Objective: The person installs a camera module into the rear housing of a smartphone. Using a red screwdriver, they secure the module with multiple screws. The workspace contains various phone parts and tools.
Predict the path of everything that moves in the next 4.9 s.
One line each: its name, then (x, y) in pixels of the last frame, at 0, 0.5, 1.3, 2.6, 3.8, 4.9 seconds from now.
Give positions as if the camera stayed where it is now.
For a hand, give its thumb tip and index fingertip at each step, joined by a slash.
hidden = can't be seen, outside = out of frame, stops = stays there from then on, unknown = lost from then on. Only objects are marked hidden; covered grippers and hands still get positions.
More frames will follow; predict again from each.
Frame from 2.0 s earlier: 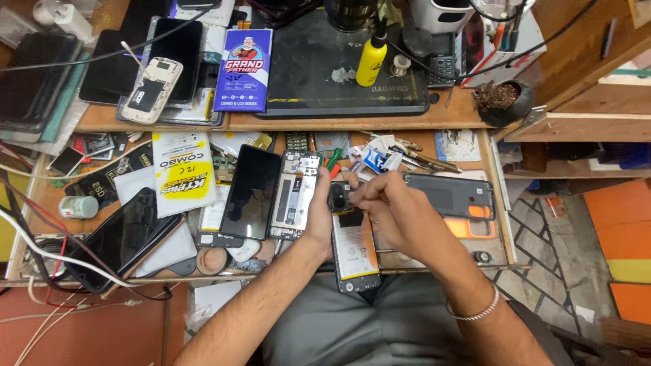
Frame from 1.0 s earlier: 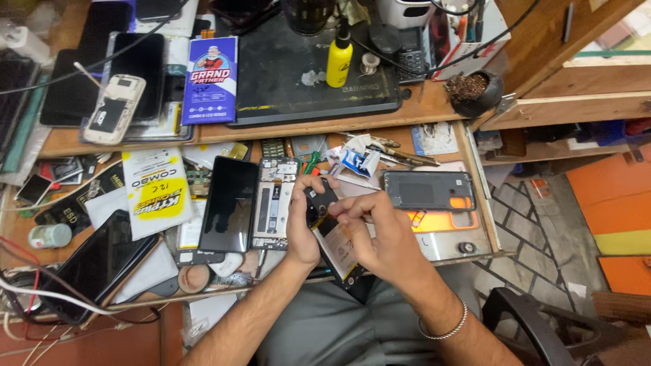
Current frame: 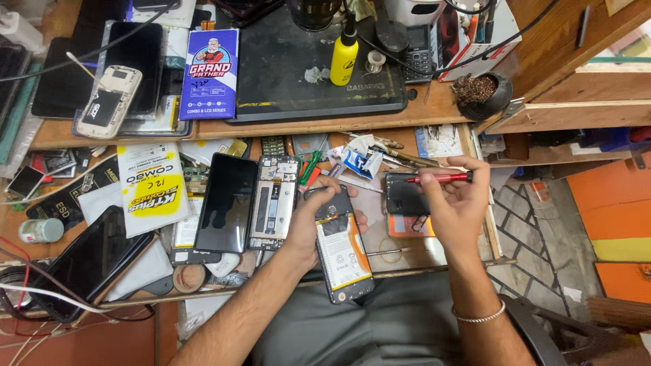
red screwdriver: (439, 178) (395, 181) (397, 183) (378, 190) (368, 185) (371, 182)
left hand: (331, 190)/(337, 191) (343, 188)/(348, 194) (340, 188)/(347, 193) (305, 174)/(353, 186) (316, 177)/(357, 192) (317, 178)/(350, 196)
right hand: (426, 174)/(450, 159) (388, 182)/(406, 159) (384, 187)/(408, 165) (367, 193)/(385, 176) (362, 190)/(372, 178) (360, 180)/(372, 171)

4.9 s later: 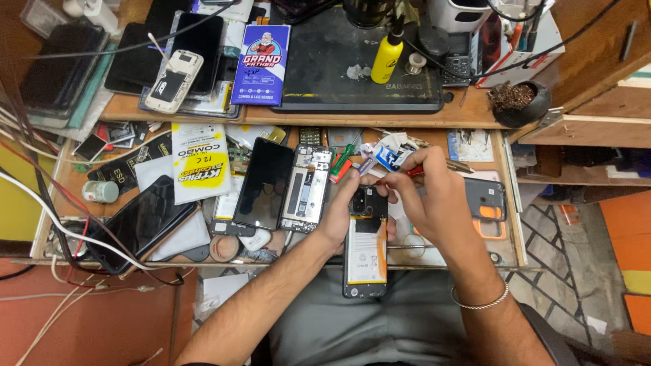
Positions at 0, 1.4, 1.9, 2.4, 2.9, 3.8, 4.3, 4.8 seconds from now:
opened smartphone with exposed battery: (366, 242) (366, 238) (371, 236) (368, 232) (368, 230) (367, 227) (360, 226) (361, 227)
red screwdriver: (405, 175) (398, 176) (407, 172) (426, 175) (427, 178) (407, 182) (411, 184) (405, 186)
left hand: (351, 169)/(380, 190) (349, 168)/(376, 186) (346, 176)/(378, 188) (360, 174)/(378, 179) (369, 180)/(376, 183) (364, 177)/(371, 173) (322, 159)/(377, 170) (323, 160)/(378, 171)
right hand: (394, 172)/(407, 164) (388, 179)/(400, 170) (396, 170)/(413, 168) (424, 168)/(440, 165) (423, 172)/(440, 168) (403, 183)/(420, 180) (405, 181)/(421, 175) (394, 185)/(406, 177)

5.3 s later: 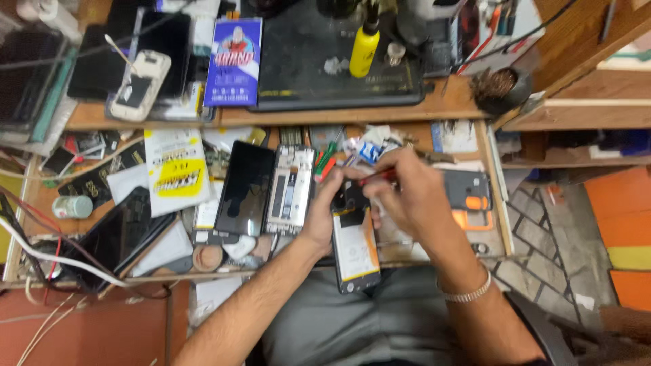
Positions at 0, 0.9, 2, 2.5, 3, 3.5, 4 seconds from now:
opened smartphone with exposed battery: (354, 237) (347, 219) stops
red screwdriver: (381, 177) (376, 165) (376, 151) (371, 153) (378, 154) (376, 157) (376, 164)
left hand: (335, 172)/(364, 179) (335, 159)/(357, 168) (332, 149)/(359, 161) stops
right hand: (368, 186)/(380, 168) (371, 168)/(367, 157) (364, 154)/(377, 145) (372, 158)/(373, 144) (369, 160)/(379, 146) (360, 163)/(378, 150) (367, 168)/(376, 160)

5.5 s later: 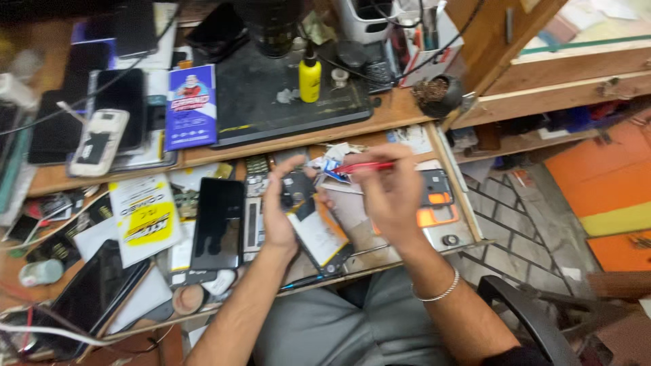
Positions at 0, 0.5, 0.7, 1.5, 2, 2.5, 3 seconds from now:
opened smartphone with exposed battery: (314, 222) (317, 232) (314, 232) (317, 242) (316, 238) (314, 235) (311, 234)
red screwdriver: (367, 167) (412, 184) (404, 181) (367, 179) (359, 186) (347, 186) (350, 181)
left hand: (272, 177)/(300, 163) (296, 182)/(300, 181) (296, 182)/(300, 183) (313, 187)/(323, 191) (311, 184)/(317, 186) (296, 179)/(313, 182) (276, 173)/(325, 168)
right hand: (367, 167)/(377, 155) (401, 182)/(415, 172) (395, 179)/(407, 168) (361, 181)/(378, 163) (350, 188)/(368, 174) (337, 192)/(350, 177) (344, 185)/(356, 167)

